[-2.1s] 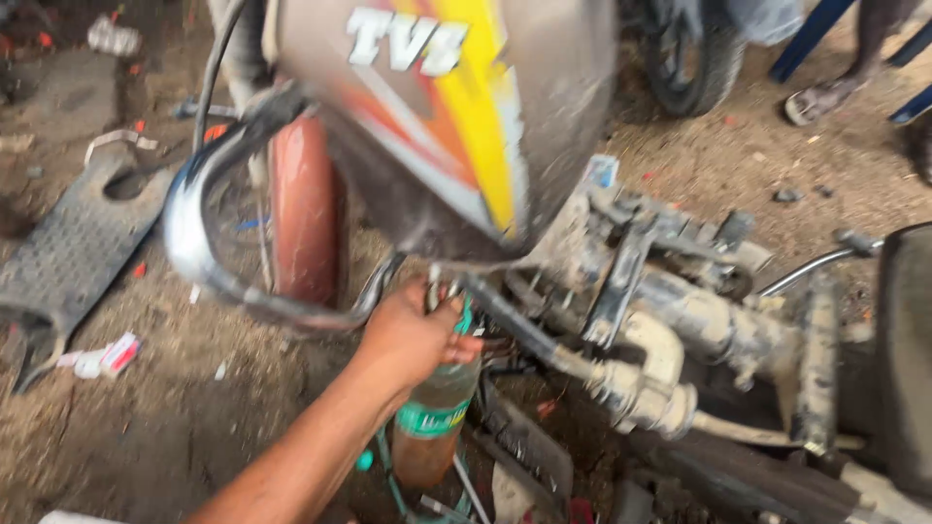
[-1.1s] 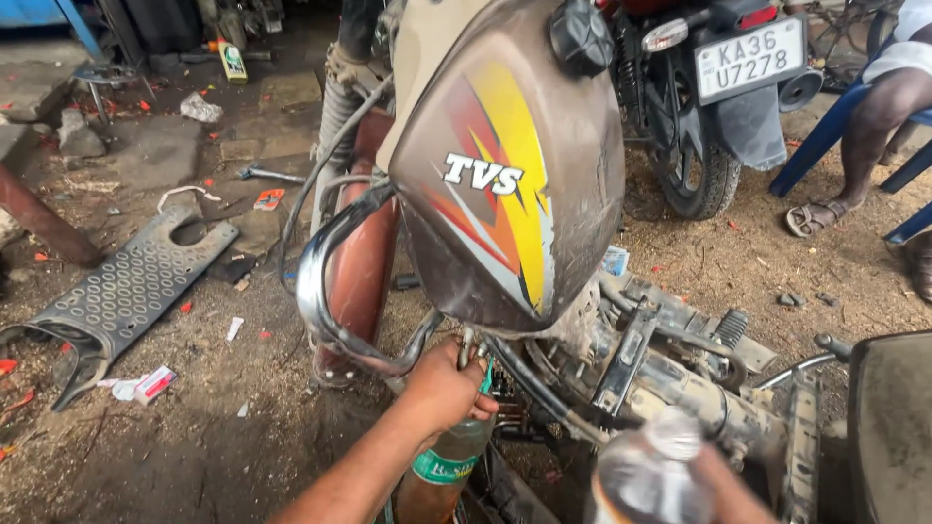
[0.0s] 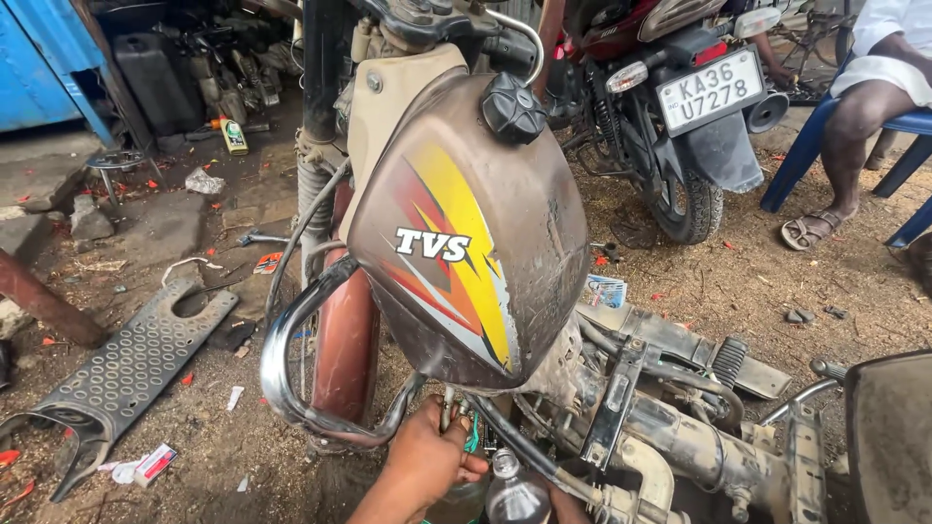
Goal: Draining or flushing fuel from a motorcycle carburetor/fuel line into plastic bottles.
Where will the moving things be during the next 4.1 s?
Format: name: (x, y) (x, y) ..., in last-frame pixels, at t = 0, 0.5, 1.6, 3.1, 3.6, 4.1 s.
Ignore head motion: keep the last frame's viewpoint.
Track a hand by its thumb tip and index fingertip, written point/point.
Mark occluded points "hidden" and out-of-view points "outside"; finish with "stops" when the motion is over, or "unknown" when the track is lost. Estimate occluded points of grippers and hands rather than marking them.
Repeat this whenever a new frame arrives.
large plastic bottle with green label: (463, 495) (440, 521) (443, 512) outside outside outside
left hand: (466, 420)/(463, 416) (462, 422)/(459, 422) (453, 408)/(452, 403) (455, 415)/(450, 410) (449, 413)/(450, 406) (444, 423)/(437, 410)

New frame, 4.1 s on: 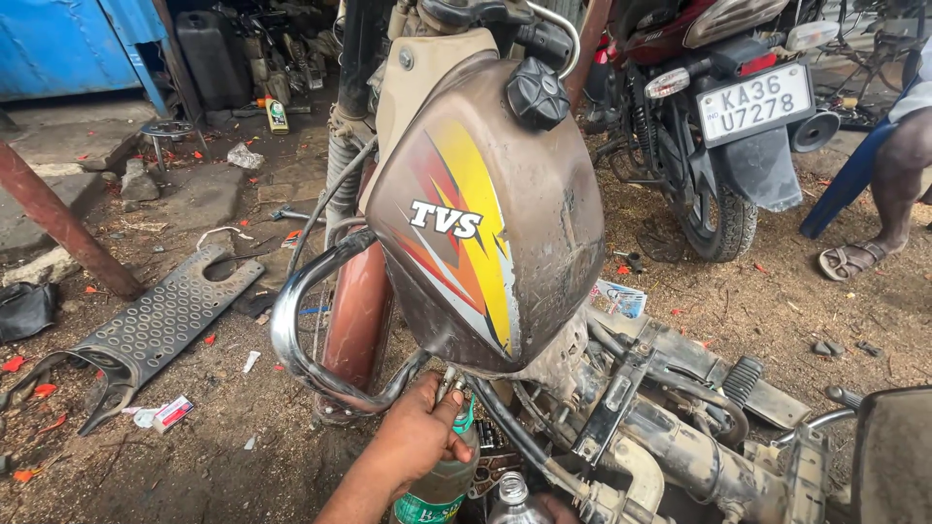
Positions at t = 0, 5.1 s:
left hand: (461, 393)/(455, 383) (479, 391)/(475, 366)

